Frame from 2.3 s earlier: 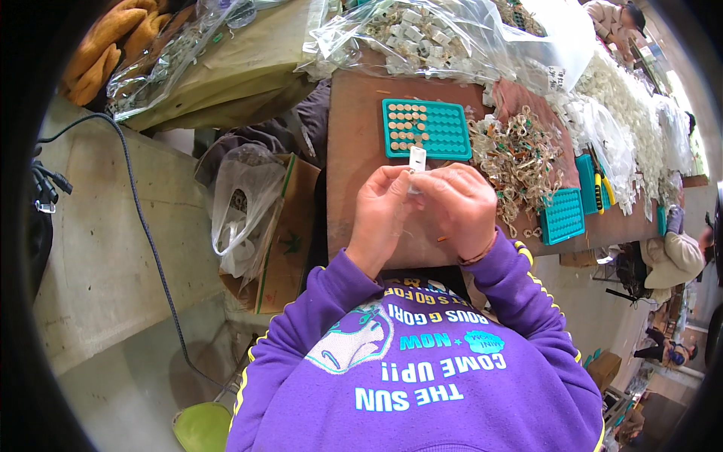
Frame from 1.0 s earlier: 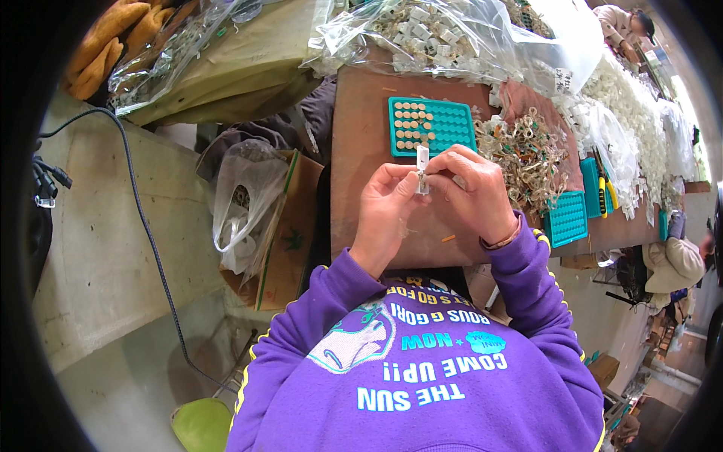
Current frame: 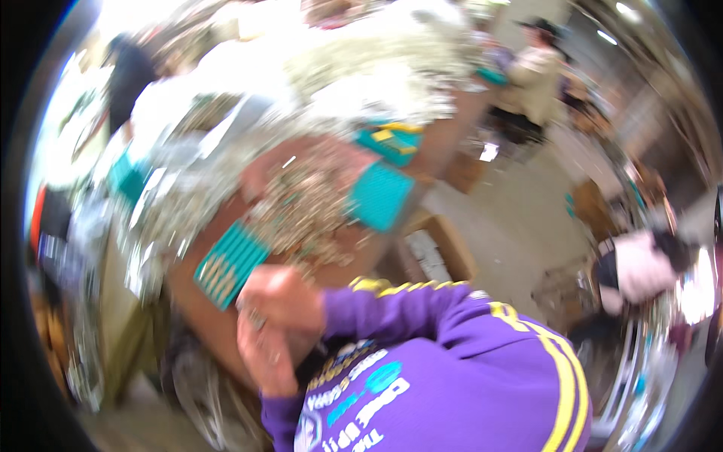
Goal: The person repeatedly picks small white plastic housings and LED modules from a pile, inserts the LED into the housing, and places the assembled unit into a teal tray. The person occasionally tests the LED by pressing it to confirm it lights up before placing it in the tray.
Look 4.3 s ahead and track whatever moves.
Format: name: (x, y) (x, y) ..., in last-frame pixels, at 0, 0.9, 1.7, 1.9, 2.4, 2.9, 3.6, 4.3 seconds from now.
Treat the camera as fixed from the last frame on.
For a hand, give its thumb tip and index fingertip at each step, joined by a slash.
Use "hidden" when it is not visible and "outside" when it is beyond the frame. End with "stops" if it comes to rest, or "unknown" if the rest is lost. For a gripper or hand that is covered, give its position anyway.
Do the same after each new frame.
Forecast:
white plastic housing: (254, 319) (260, 335) (265, 332) (262, 320) (246, 310) (232, 313) (233, 308) (246, 316)
left hand: (265, 326)/(253, 302) (262, 328)/(250, 305) (268, 327)/(257, 310) (259, 323)/(260, 305) (261, 302)/(261, 289) (256, 306)/(244, 293) (232, 318)/(229, 303) (238, 327)/(238, 307)
right hand: (253, 307)/(252, 304) (260, 325)/(263, 314) (268, 324)/(273, 312) (270, 323)/(274, 312) (259, 319)/(258, 310) (270, 313)/(269, 308) (275, 308)/(273, 304) (283, 307)/(279, 302)

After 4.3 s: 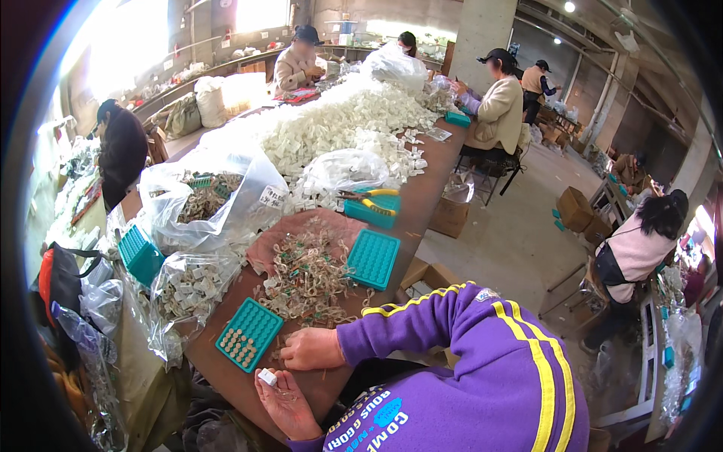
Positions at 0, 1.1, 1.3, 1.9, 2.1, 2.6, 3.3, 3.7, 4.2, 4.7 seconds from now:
white plastic housing: (267, 377) (272, 376) (276, 371) (281, 368) (284, 368) (281, 367) (285, 364) (284, 364) (286, 365) (290, 366)
left hand: (260, 387)/(258, 369) (266, 385)/(263, 371) (282, 378)/(273, 366) (273, 376)/(271, 362) (274, 375)/(272, 363) (269, 375)/(270, 361) (274, 370)/(276, 357) (273, 371)/(274, 357) (273, 369)/(278, 355) (276, 369)/(282, 355)
right hand: (301, 367)/(296, 362) (287, 349)/(283, 347) (287, 349)/(285, 348) (289, 347)/(286, 347) (287, 344)/(286, 346) (286, 342)/(290, 344) (287, 344)/(286, 345) (291, 335)/(289, 335) (286, 355)/(276, 355) (289, 356)/(281, 359)

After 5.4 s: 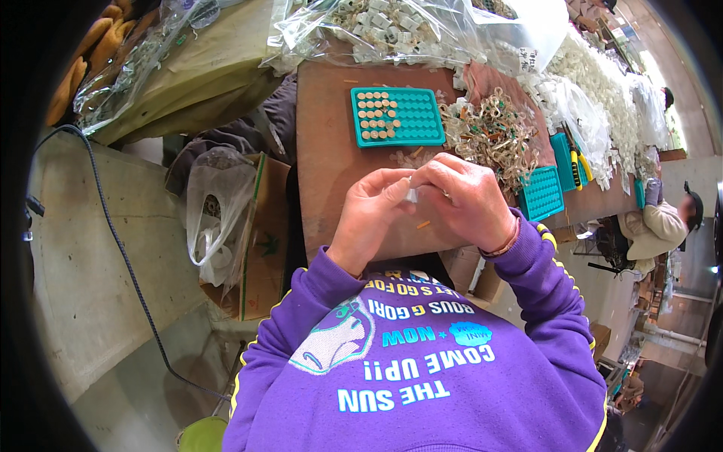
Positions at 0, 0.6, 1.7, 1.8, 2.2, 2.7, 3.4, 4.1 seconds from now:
white plastic housing: hidden hidden hidden hidden hidden hidden (470, 91) (348, 188)
green LED module with coiled wire: hidden hidden hidden hidden hidden (455, 120) (407, 181) (406, 182)
green LED module with coiled wire: hidden hidden hidden hidden hidden (454, 110) (389, 178) (384, 175)
left hand: (403, 179)/(414, 172) (396, 176)/(408, 171) (420, 108)/(442, 90) (430, 79)/(444, 61) (456, 109)/(452, 100) (443, 86)/(448, 79) (367, 176)/(369, 164) (353, 188)/(358, 173)
right hand: (427, 186)/(421, 182) (418, 185)/(421, 181) (462, 194)/(464, 186) (463, 205)/(465, 199) (472, 211)/(472, 208) (490, 152)/(494, 137) (469, 85)/(467, 80) (432, 178)/(436, 156)

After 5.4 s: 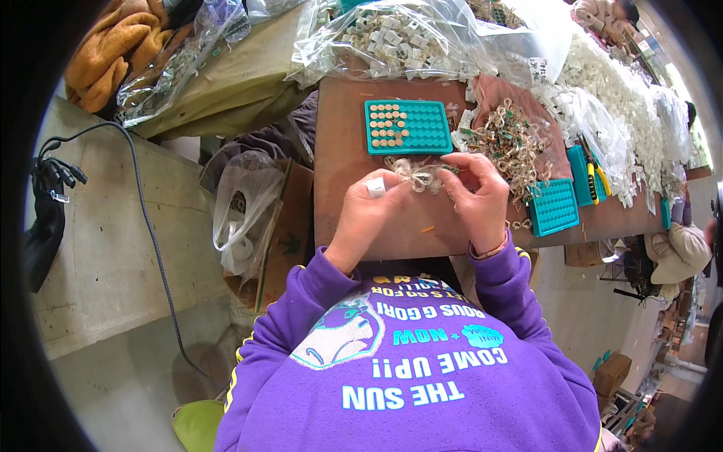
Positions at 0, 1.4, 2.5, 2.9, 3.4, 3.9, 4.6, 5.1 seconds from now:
white plastic housing: (375, 188) (387, 210) (385, 200) (389, 202) (395, 210) (399, 190) (419, 218) (393, 193)
green LED module with coiled wire: (429, 175) (442, 181) (423, 191) (423, 187) (432, 183) (421, 198) (418, 242) (405, 215)
left hand: (406, 185)/(407, 186) (403, 202)/(408, 195) (409, 200)/(405, 198) (412, 201)/(410, 201) (415, 215)/(412, 204) (404, 202)/(406, 179) (411, 244)/(403, 226) (397, 209)/(387, 202)
right hand: (440, 173)/(447, 159) (437, 180)/(451, 168) (425, 198)/(423, 174) (424, 197)/(426, 169) (439, 187)/(431, 170) (428, 196)/(421, 196) (414, 231)/(417, 229) (409, 225)/(409, 220)

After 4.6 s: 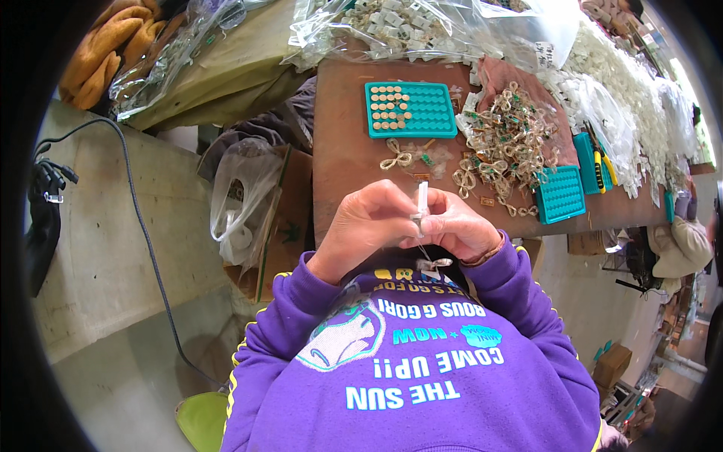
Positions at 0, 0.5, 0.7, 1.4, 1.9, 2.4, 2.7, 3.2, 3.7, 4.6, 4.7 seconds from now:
white plastic housing: (423, 203) (396, 177) (386, 177) (391, 179) (388, 158) (379, 132) (380, 133) (379, 132) (390, 134) (383, 135) (383, 135)
green LED module with coiled wire: (421, 228) (408, 201) (405, 202) (406, 199) (395, 173) (382, 147) (381, 147) (383, 146) stops
left hand: (415, 231)/(406, 212) (400, 194)/(389, 187) (397, 191)/(382, 187) (396, 195)/(382, 190) (376, 164)/(381, 162) (362, 139)/(372, 132) (363, 138)/(372, 132) (366, 140)/(373, 134) (380, 145)/(381, 140) (368, 140)/(377, 137) (369, 139)/(377, 137)
right hand: (418, 217)/(421, 215) (413, 211)/(412, 205) (422, 214)/(421, 209) (418, 201)/(418, 197) (413, 188)/(411, 178) (411, 97)/(412, 93) (408, 96)/(411, 91) (408, 92)/(411, 87) (397, 144)/(400, 142) (420, 116)/(417, 104) (416, 118)/(416, 109)

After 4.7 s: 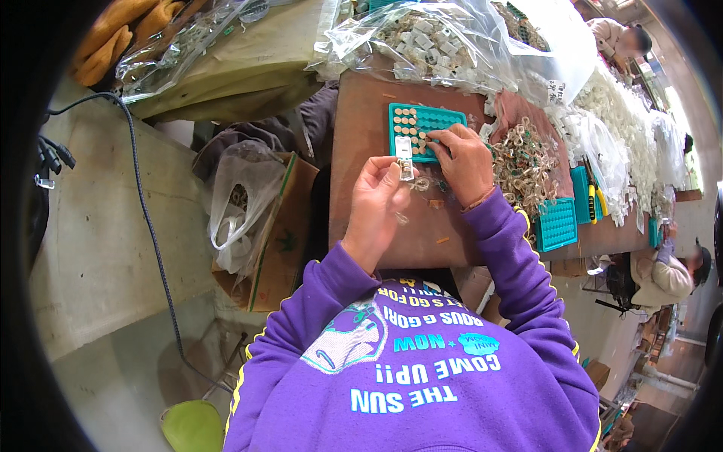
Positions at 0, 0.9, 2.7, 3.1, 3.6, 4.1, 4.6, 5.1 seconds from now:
white plastic housing: (404, 158) (404, 159) (430, 207) (423, 199) (421, 201) (415, 197) (418, 198) (423, 202)
left hand: (390, 161)/(398, 159) (398, 167)/(400, 163) (417, 204)/(427, 194) (407, 194)/(418, 182) (408, 199)/(418, 188) (397, 195)/(409, 183) (402, 193)/(415, 183) (406, 194)/(424, 185)
right hand: (433, 143)/(434, 135) (421, 182)/(418, 168) (432, 220)/(437, 204) (470, 213)/(470, 202) (455, 201)/(451, 191) (447, 204)/(442, 195) (453, 188)/(451, 183) (441, 198)/(440, 191)

